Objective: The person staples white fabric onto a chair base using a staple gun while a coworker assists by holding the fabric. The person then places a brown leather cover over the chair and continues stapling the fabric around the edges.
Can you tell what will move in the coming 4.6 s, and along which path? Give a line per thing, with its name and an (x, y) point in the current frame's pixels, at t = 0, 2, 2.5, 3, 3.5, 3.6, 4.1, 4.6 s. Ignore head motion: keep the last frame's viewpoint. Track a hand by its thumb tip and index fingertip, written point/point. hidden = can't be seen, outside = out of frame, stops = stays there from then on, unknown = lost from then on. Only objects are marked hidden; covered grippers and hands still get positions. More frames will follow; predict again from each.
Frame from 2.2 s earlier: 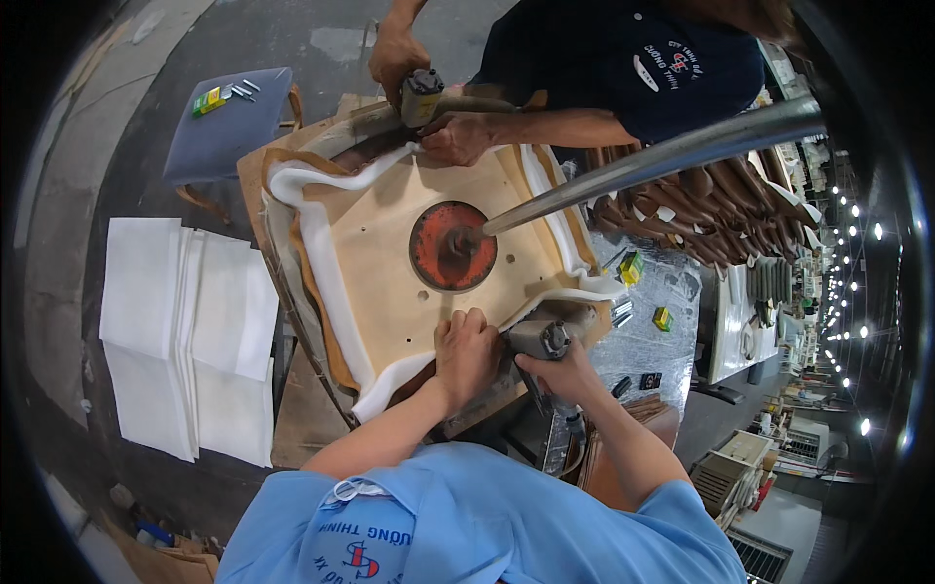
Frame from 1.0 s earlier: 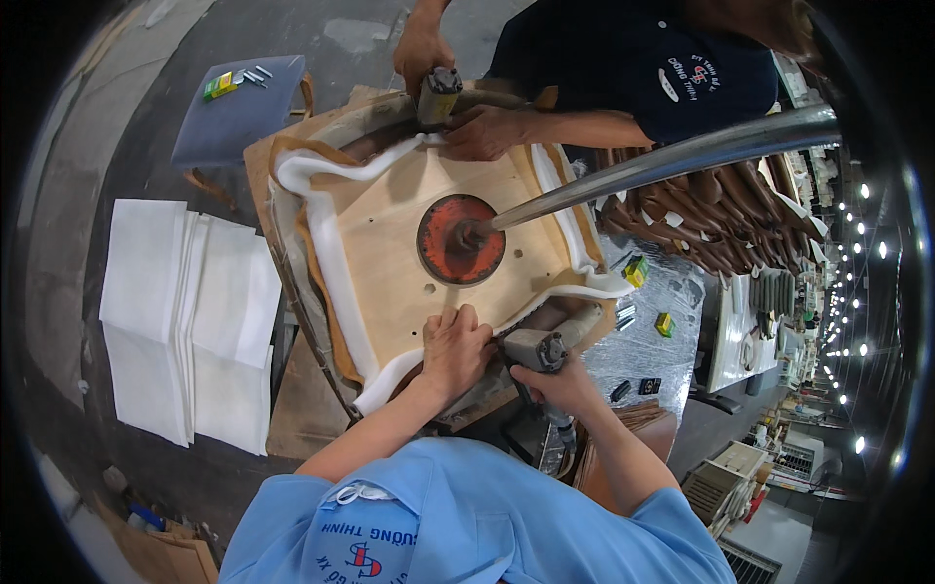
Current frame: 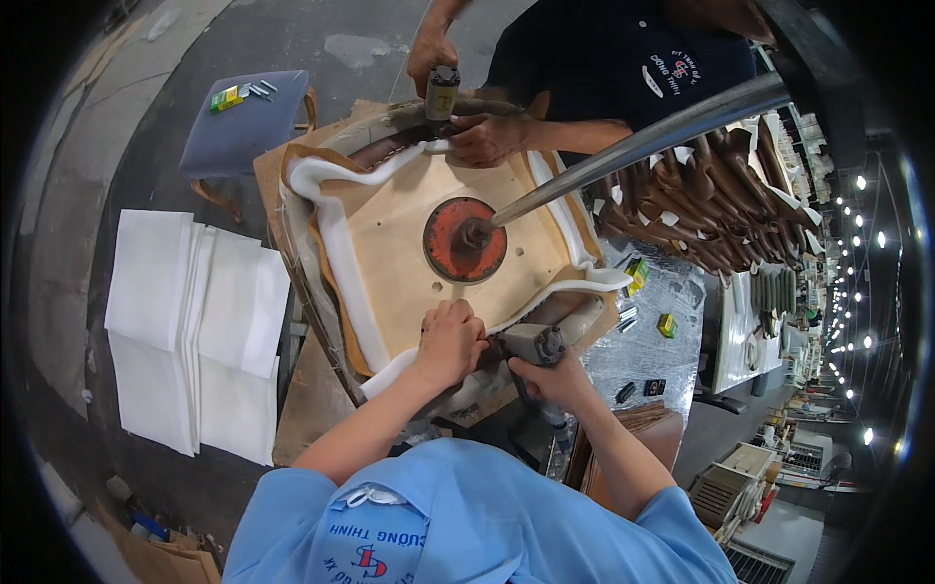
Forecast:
grey pneumatic staple gun: (536, 349) (519, 363) (524, 356) (509, 358) (500, 362) (506, 378) (555, 435) (560, 458)
left hand: (483, 347)/(479, 340) (476, 393)/(479, 367) (467, 397)/(471, 376) (461, 400)/(468, 370) (457, 395)/(465, 364) (456, 393)/(464, 360) (482, 380)/(479, 349) (350, 335)/(332, 333)
right hand: (511, 362)/(519, 360) (493, 377)/(501, 375) (495, 371)/(503, 363) (482, 372)/(492, 371) (475, 375)/(493, 352) (478, 390)/(498, 357) (528, 453)/(539, 424) (539, 466)/(545, 456)

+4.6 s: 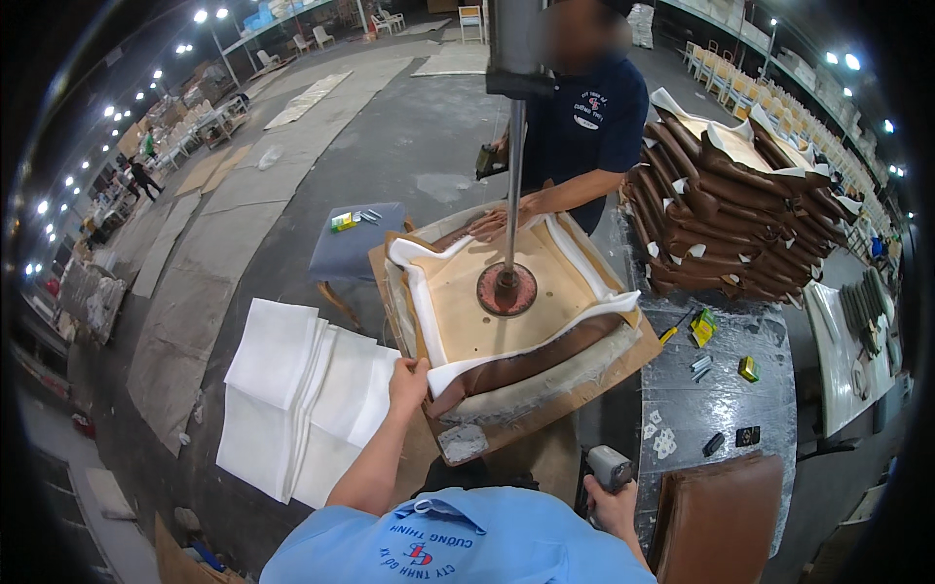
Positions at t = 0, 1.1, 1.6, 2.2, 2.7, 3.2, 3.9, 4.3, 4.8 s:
grey pneumatic staple gun: (608, 472) (540, 440) (556, 424) (578, 418) (580, 415) (588, 409) (587, 370) stops
left hand: (426, 356)/(415, 360) (486, 422)/(490, 412) (469, 382)/(467, 374) (552, 390)/(542, 385) (557, 386)/(550, 385) (558, 384)/(552, 384) (556, 387)/(552, 379) (557, 376)/(552, 376) (557, 375)/(554, 374)
right hand: (584, 478)/(594, 472) (512, 446)/(534, 430) (534, 423)/(558, 415) (559, 418)/(579, 410) (560, 416)/(583, 398) (567, 412)/(578, 409) (569, 374)/(577, 377) stops

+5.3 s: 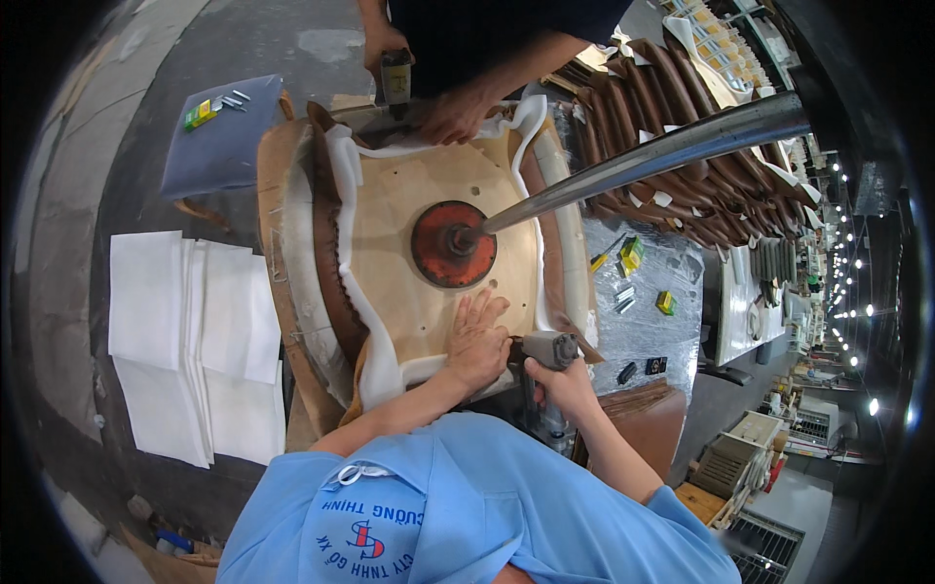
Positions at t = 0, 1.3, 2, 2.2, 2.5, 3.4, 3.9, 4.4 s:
grey pneumatic staple gun: (548, 353) (539, 358) (547, 361) (551, 362) (509, 387) (481, 371) (503, 397) (553, 372)
left hand: (509, 345)/(502, 343) (411, 374)/(405, 368) (433, 377)/(421, 366) (437, 370)/(427, 366) (439, 365)/(430, 366) (442, 365)/(437, 366) (450, 352)/(441, 347) (503, 352)/(496, 336)
right hand: (526, 361)/(530, 362) (517, 368)/(527, 349) (522, 365)/(537, 353) (524, 365)/(536, 360) (483, 393)/(492, 390) (454, 380)/(465, 385) (475, 397)/(486, 395) (528, 375)/(532, 376)

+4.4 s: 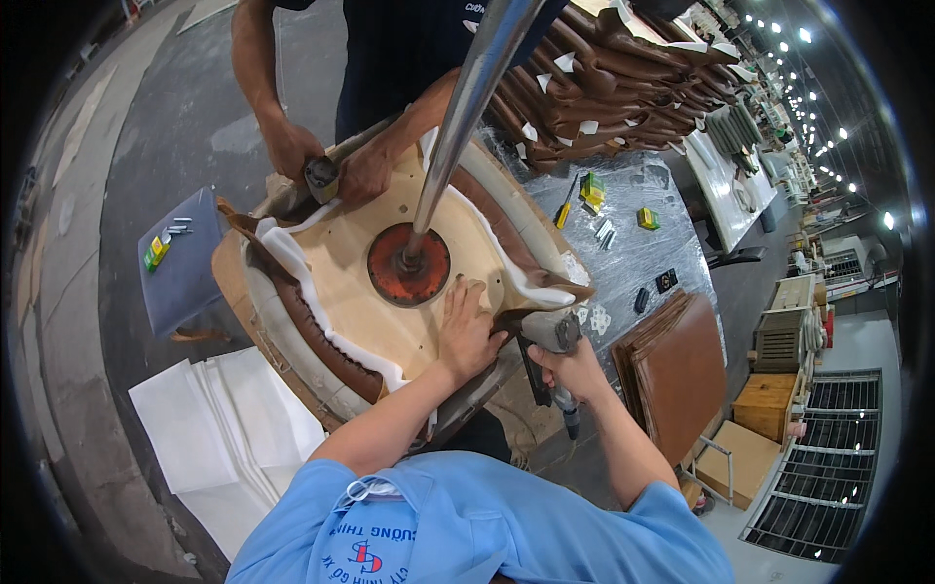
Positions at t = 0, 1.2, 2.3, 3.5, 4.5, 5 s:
grey pneumatic staple gun: (551, 336) (535, 319) (520, 325) (519, 335) (509, 337) (508, 338)
left hand: (501, 337)/(489, 326) (498, 334)/(490, 326) (492, 335)/(485, 333) (483, 347)/(472, 336) (475, 345)/(467, 336) (469, 346)/(461, 339)
right hand: (528, 349)/(535, 348) (515, 337)/(525, 334) (504, 343)/(516, 338) (502, 354)/(509, 347) (492, 358)/(498, 349) (492, 357)/(498, 350)

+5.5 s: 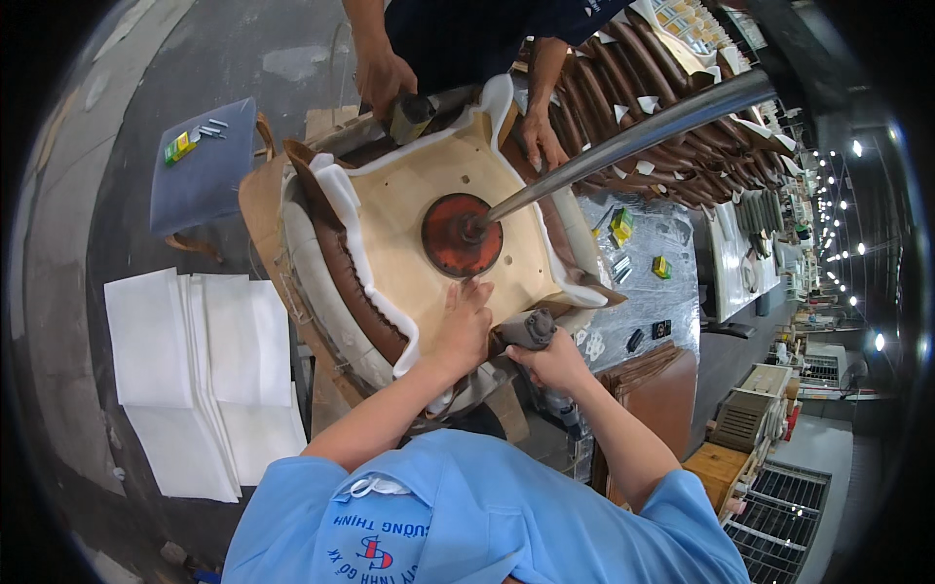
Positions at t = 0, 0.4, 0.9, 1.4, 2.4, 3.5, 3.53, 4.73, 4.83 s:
grey pneumatic staple gun: (527, 334) (534, 344) (523, 345) (521, 347) (555, 429) (660, 366) (661, 364) (641, 317) (635, 321)
left hand: (489, 333)/(486, 324) (491, 391)/(492, 359) (489, 381)/(489, 354) (487, 387)/(487, 365) (474, 408)/(491, 379) (644, 394)/(642, 375) (643, 399)/(640, 375) (567, 333)/(571, 294) (567, 330)/(571, 291)
right hand: (509, 350)/(517, 347) (512, 359)/(519, 359) (504, 362)/(510, 358) (501, 364)/(508, 362) (529, 427)/(541, 416) (668, 334)/(645, 329) (669, 335)/(648, 329) (629, 312)/(630, 308) (625, 314)/(625, 311)

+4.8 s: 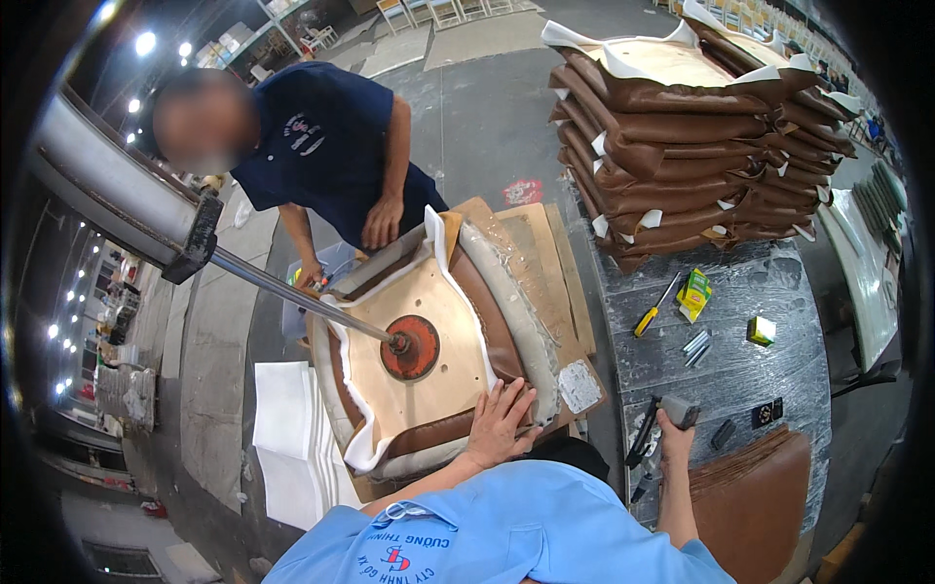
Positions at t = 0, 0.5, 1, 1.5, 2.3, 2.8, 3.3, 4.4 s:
grey pneumatic staple gun: (668, 416) (643, 415) (665, 421) (672, 416) stops
left hand: (539, 430)/(533, 388) (532, 434)/(527, 393) (528, 438)/(529, 397) (528, 443)/(532, 405) (526, 441)/(535, 411) (487, 471)/(502, 444) (486, 462)/(496, 434) (504, 463)/(503, 434)
right hand: (658, 408)/(669, 403) (629, 410)/(643, 408) (656, 411)/(665, 410) (666, 407)/(672, 403) (646, 448)/(669, 442) (569, 570)/(578, 575) (655, 536)/(658, 537) (725, 490)/(732, 478)

